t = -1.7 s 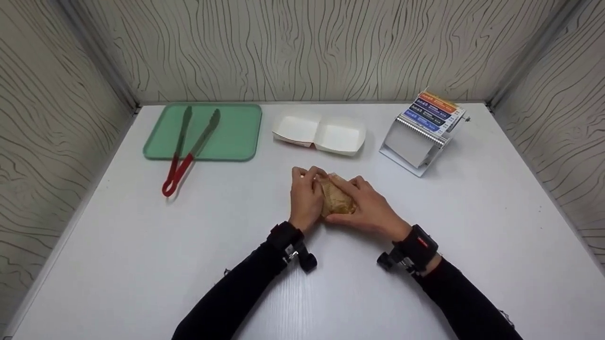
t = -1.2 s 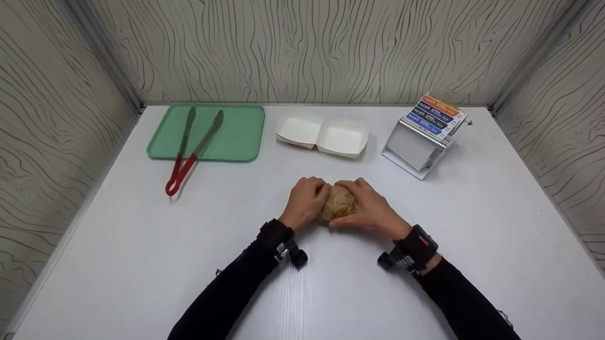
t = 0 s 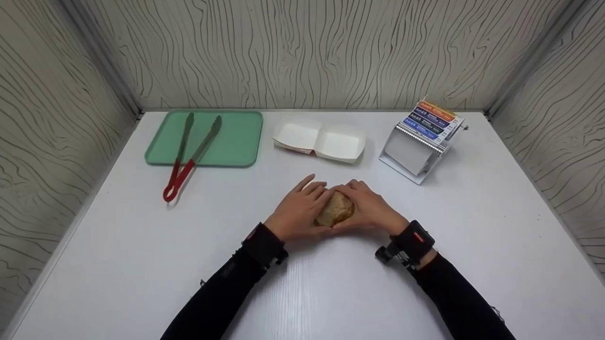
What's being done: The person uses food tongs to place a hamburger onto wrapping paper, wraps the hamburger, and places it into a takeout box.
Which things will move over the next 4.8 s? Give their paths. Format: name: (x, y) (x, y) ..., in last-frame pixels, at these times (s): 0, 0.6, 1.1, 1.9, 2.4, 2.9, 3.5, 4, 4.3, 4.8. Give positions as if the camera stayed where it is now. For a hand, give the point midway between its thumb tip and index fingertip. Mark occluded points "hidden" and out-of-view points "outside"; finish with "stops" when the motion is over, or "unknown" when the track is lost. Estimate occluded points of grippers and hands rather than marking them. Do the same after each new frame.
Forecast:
yellow label sticker: hidden hidden hidden hidden hidden (418, 138) (418, 138) (416, 134) (368, 150) (340, 178)
right hand: (337, 219) (338, 219) (349, 203) (414, 166) (414, 169) (413, 177) (436, 161) (439, 146) (385, 150) (349, 180)

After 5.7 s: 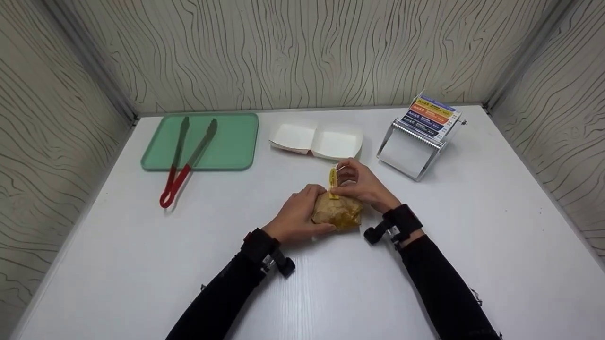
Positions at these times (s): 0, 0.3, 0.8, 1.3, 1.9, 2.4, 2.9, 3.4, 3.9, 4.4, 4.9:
yellow label sticker: (334, 182) (333, 183) (333, 184) (332, 187) (331, 187) (331, 191) (334, 191) (334, 195) hidden hidden hidden
right hand: (340, 189) (340, 186) (337, 192) (338, 192) (338, 193) (340, 197) stops

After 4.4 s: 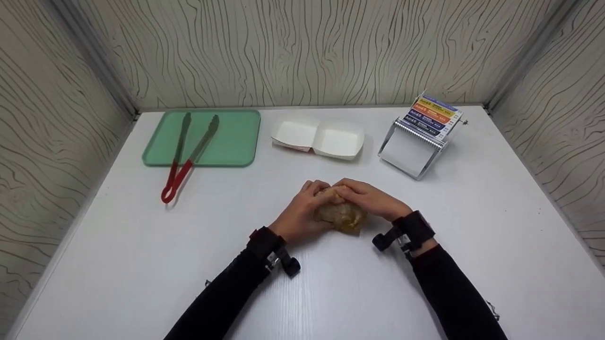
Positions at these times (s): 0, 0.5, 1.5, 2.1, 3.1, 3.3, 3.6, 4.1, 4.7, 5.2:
paper-wrapped hamburger: (338, 212) (338, 209) (331, 207) (332, 206) (334, 206) (334, 207) (332, 208) (327, 197) (308, 179) (296, 169)
clamshell takeout box: (318, 138) (318, 138) (318, 138) (318, 138) (315, 140) (315, 142) (313, 146) (301, 154) (322, 141) (319, 146)
yellow label sticker: hidden hidden (329, 189) (331, 189) (330, 191) (330, 191) (330, 191) (326, 179) (303, 161) (291, 151)
left hand: (347, 221) (346, 217) (341, 218) (341, 218) (339, 221) (340, 221) (339, 220) (332, 210) (316, 192) (306, 182)
right hand: (339, 199) (341, 197) (341, 198) (346, 180) (344, 167) (348, 168) (334, 169) (336, 174) (337, 181) (330, 189)

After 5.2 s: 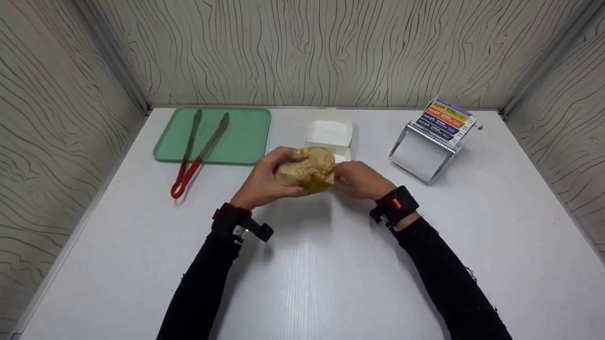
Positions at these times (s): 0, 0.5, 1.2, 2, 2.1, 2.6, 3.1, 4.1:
paper-wrapped hamburger: (306, 170) (307, 172) (310, 175) (312, 177) (312, 177) (313, 176) (320, 177) (322, 190)
clamshell takeout box: (329, 147) (337, 155) (318, 154) (318, 166) stops
yellow label sticker: (302, 151) (304, 153) (307, 156) (310, 158) (311, 158) (310, 158) (317, 159) (321, 174)
left hand: (315, 183) (317, 184) (318, 187) (320, 190) (321, 190) (321, 189) (329, 189) (324, 194)
right hand: (339, 191) (337, 195) (339, 202) (326, 203) (325, 204) (332, 217) (346, 175) (334, 194)

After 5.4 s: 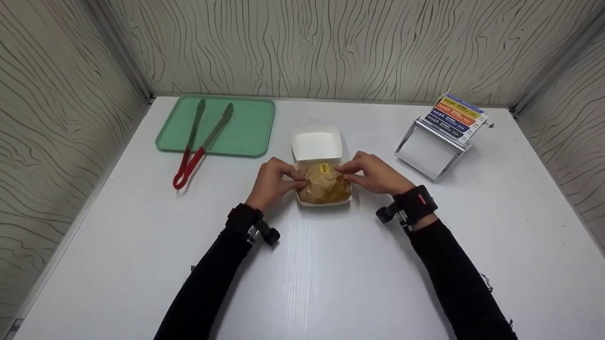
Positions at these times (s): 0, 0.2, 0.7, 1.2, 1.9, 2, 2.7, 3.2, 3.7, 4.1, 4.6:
clamshell takeout box: (320, 165) (321, 165) (321, 165) (324, 165) (325, 164) (326, 166) (327, 177) stops
left hand: (313, 191) (313, 192) (308, 176) (310, 178) (311, 174) (312, 173) (316, 176) (316, 193) stops
right hand: (347, 182) (347, 185) (347, 184) (354, 172) (349, 172) (349, 172) (353, 177) (353, 178) (355, 175) (354, 190) (354, 194)

